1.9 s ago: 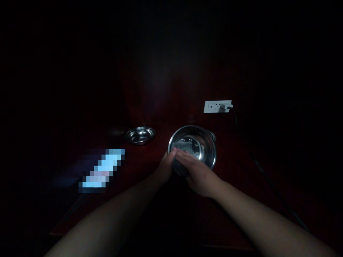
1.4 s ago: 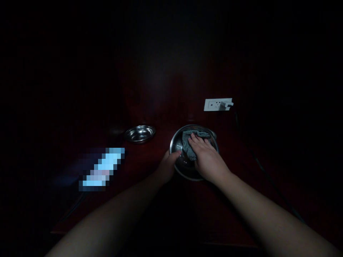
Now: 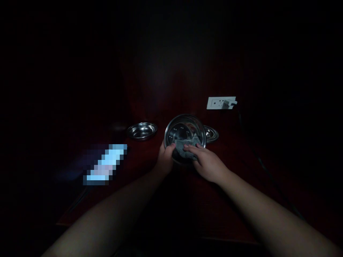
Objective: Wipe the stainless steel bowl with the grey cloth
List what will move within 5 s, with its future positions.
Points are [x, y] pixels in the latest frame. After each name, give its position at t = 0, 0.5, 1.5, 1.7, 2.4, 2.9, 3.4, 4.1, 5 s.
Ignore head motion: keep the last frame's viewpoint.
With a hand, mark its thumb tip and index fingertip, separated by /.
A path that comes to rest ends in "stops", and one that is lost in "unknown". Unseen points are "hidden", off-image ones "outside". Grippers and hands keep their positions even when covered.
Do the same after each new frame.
large stainless steel bowl: [185, 139] [187, 140] [187, 139] [188, 140] [189, 141] [193, 144] [194, 145] [192, 143] [188, 142]
grey cloth: [185, 150] [184, 158] [184, 159] [184, 158] [185, 160] [187, 159] [189, 157] [186, 155] [186, 153]
left hand: [175, 144]/[177, 138] [176, 145]/[177, 139] [177, 144]/[179, 140] [177, 144]/[178, 140] [178, 145]/[180, 142] [181, 148]/[184, 142] [183, 148]/[185, 140] [180, 145]/[183, 141] [178, 144]/[180, 141]
right hand: [196, 161]/[183, 149] [192, 166]/[177, 158] [192, 166]/[178, 156] [192, 166]/[179, 154] [192, 166]/[180, 161] [194, 164]/[189, 166] [195, 159]/[196, 162] [193, 163]/[181, 151] [193, 164]/[181, 155]

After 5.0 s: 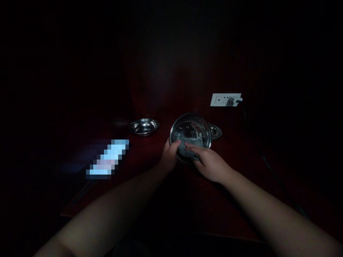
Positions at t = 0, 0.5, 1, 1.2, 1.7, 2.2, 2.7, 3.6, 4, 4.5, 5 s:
grey cloth: [189, 149] [189, 154] [188, 158] [188, 154] [187, 155] [189, 158] [188, 155] [193, 144] [189, 151] [189, 153] [188, 157]
right hand: [195, 160]/[183, 151] [195, 160]/[193, 162] [191, 163]/[179, 157] [193, 160]/[181, 149] [193, 162]/[181, 152] [193, 164]/[182, 160] [195, 162]/[191, 164] [196, 155]/[188, 147] [194, 158]/[185, 152] [195, 157]/[193, 160] [194, 163]/[180, 155]

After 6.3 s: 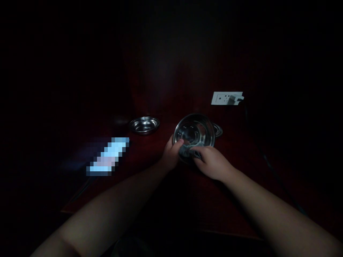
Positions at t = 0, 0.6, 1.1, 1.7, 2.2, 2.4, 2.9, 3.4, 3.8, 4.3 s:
large stainless steel bowl: [194, 138] [194, 139] [203, 144] [200, 144] [199, 143] stops
grey cloth: [190, 152] [190, 142] [196, 143] [201, 136] [197, 138] [196, 140] [197, 139] [196, 139] [190, 153] [193, 140]
left hand: [182, 140]/[185, 137] [184, 139]/[187, 135] [190, 142]/[196, 137] [188, 141]/[191, 135] stops
right hand: [195, 157]/[190, 159] [197, 155]/[186, 148] [200, 159]/[185, 140] [201, 150]/[192, 136] [200, 153]/[189, 140] [200, 154]/[187, 141] [200, 153]/[188, 140] [200, 153]/[188, 140] [198, 161]/[181, 148] [199, 156]/[185, 142]

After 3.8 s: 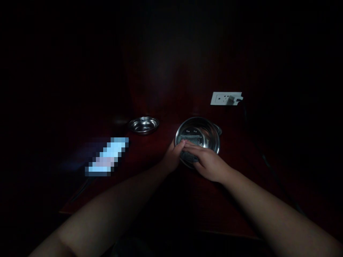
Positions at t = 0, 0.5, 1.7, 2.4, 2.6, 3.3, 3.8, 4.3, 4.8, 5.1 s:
large stainless steel bowl: [197, 143] [197, 143] [196, 143] [190, 139] [193, 141] [193, 143] [187, 138] [199, 145] [199, 148] [197, 147]
grey cloth: [189, 153] [193, 140] [194, 139] [191, 143] [186, 156] [198, 136] [185, 150] [187, 152] [196, 139] [196, 139]
left hand: [186, 140]/[190, 137] [186, 140]/[189, 135] [184, 140]/[188, 137] [179, 137]/[182, 134] [180, 137]/[185, 137] [182, 139]/[187, 136] [174, 133]/[177, 132] [180, 137]/[187, 133] [183, 139]/[190, 136] [183, 138]/[189, 135]
right hand: [197, 161]/[180, 148] [199, 156]/[185, 142] [199, 155]/[185, 142] [196, 153]/[186, 146] [195, 162]/[179, 153] [201, 148]/[195, 138] [192, 159]/[182, 151] [195, 163]/[182, 139] [200, 154]/[192, 134] [200, 152]/[195, 134]

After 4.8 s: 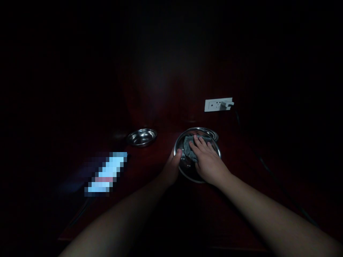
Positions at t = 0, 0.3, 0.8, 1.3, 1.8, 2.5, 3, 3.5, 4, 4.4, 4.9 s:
large stainless steel bowl: [197, 156] [195, 155] [186, 147] [189, 147] [193, 153] [196, 155] [189, 149] [188, 146] [185, 146] [190, 147] [200, 155]
grey cloth: [194, 147] [194, 147] [190, 154] [190, 164] [201, 139] [197, 147] [193, 150] [187, 165] [185, 165] [186, 167] [194, 146]
left hand: [181, 148]/[188, 145] [180, 148]/[186, 144] [175, 146]/[171, 137] [178, 147]/[176, 139] [177, 147]/[187, 144] [180, 148]/[187, 145] [175, 146]/[176, 139] [173, 145]/[176, 140] [169, 143]/[175, 143] [173, 145]/[177, 142] [183, 149]/[190, 147]
right hand: [199, 162]/[190, 143] [199, 161]/[193, 142] [196, 166]/[187, 155] [189, 158]/[181, 155] [204, 156]/[193, 138] [196, 161]/[192, 143] [196, 165]/[187, 151] [187, 172]/[178, 164] [194, 171]/[178, 162] [188, 176]/[177, 161] [186, 163]/[184, 145]

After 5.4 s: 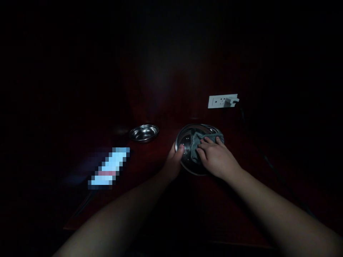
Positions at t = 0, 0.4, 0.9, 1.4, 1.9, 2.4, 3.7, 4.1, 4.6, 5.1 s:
large stainless steel bowl: [197, 150] [189, 144] [189, 142] [192, 143] [190, 141] [192, 142] [186, 140] stops
grey cloth: [202, 145] [196, 153] [189, 160] [186, 161] [188, 159] [190, 155] [189, 156] stops
left hand: [183, 145]/[188, 141] [176, 141]/[178, 136] [174, 140]/[176, 137] [177, 142]/[179, 138] [176, 141]/[176, 137] [184, 145]/[187, 141] [173, 139]/[181, 139] stops
right hand: [198, 150]/[197, 147] [194, 160]/[195, 160] [189, 177]/[180, 157] [188, 167]/[183, 164] [188, 171]/[180, 159] [189, 169]/[180, 151] [193, 175]/[180, 154] [193, 170]/[183, 156] [192, 172]/[183, 157] [192, 174]/[182, 157]

